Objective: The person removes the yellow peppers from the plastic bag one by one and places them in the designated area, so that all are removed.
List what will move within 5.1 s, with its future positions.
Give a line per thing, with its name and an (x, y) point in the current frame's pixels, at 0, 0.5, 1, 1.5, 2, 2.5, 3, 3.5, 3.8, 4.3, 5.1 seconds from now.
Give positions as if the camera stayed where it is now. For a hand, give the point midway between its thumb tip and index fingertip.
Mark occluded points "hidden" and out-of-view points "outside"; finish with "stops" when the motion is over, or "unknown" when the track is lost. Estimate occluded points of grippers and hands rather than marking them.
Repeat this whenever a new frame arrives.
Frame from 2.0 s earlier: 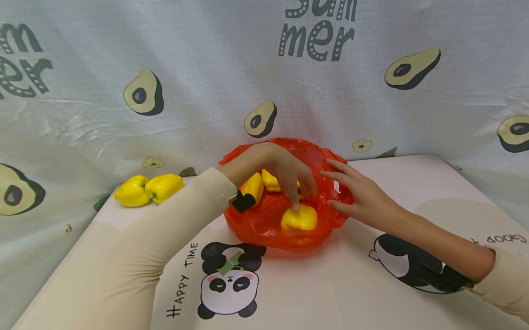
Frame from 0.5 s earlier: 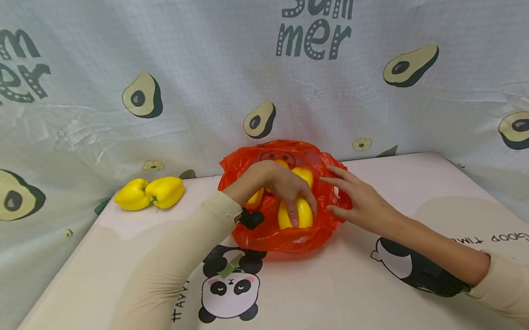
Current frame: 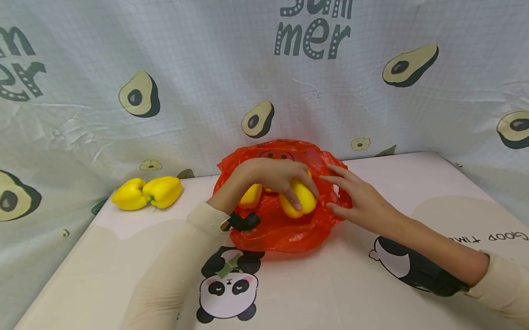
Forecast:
yellow bell pepper: (298, 199) (290, 171) (273, 169) (249, 190) (244, 197) (220, 206) (197, 207) (184, 209) (178, 208) (164, 203) (158, 194)
left hand: (306, 205) (297, 175) (282, 177) (260, 194) (253, 198) (226, 211) (200, 213) (186, 213) (181, 209) (168, 203) (166, 191)

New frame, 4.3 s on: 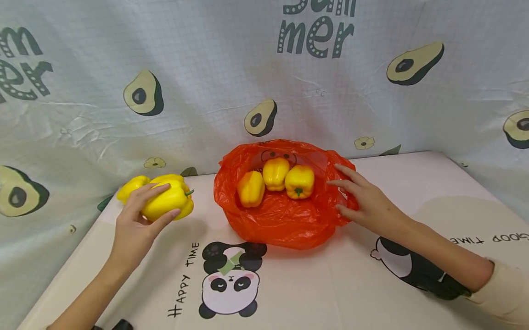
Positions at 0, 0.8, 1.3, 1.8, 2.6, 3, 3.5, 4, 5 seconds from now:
yellow bell pepper: (167, 201) (161, 189) (165, 188) (178, 183) (184, 183) (186, 182) (186, 178) (188, 185) (190, 185)
left hand: (171, 200) (169, 189) (172, 186) (176, 183) (180, 183) (183, 181) (184, 178) (187, 184) (188, 187)

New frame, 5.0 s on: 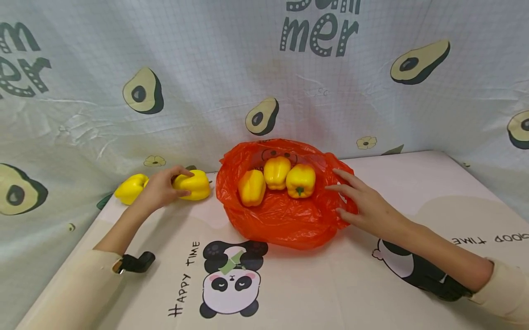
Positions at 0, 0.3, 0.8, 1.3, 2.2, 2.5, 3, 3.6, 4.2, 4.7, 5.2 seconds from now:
yellow bell pepper: (301, 181) (301, 181) (301, 181) (301, 181) (301, 181) (301, 181) (301, 181) (301, 181) (303, 183) (304, 185) (304, 193)
left hand: (188, 185) (187, 185) (183, 183) (184, 168) (260, 142) (285, 147) (295, 157) (294, 164) (301, 172) (307, 181) (311, 190)

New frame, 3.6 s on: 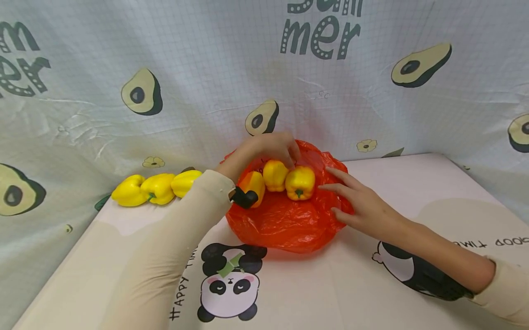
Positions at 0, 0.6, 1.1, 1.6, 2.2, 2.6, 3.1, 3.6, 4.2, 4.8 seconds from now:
yellow bell pepper: (300, 183) (303, 186) (304, 188) (304, 195) (303, 197) (302, 195) (301, 196) (300, 192) (268, 169) (234, 180)
left hand: (294, 166) (301, 174) (306, 183) (311, 192) (311, 197) (310, 198) (307, 201) (305, 197) (277, 168) (240, 180)

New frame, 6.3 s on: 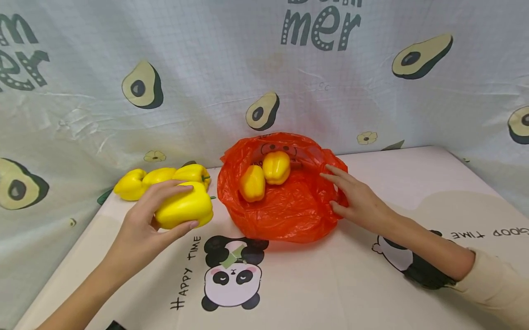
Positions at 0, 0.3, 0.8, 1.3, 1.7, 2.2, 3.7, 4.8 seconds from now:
yellow bell pepper: (184, 206) (180, 206) (177, 203) (161, 202) (152, 201) (149, 200) (123, 206) (120, 205)
left hand: (191, 207) (186, 203) (180, 200) (164, 200) (152, 198) (151, 198) (123, 201) (119, 197)

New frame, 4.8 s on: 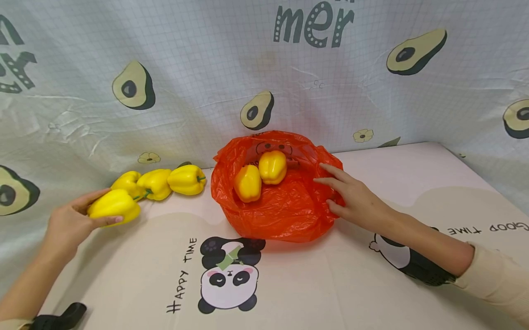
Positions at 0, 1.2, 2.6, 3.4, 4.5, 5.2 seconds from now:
left hand: (112, 200) (106, 208) (108, 206) (165, 162) (257, 153) (253, 171)

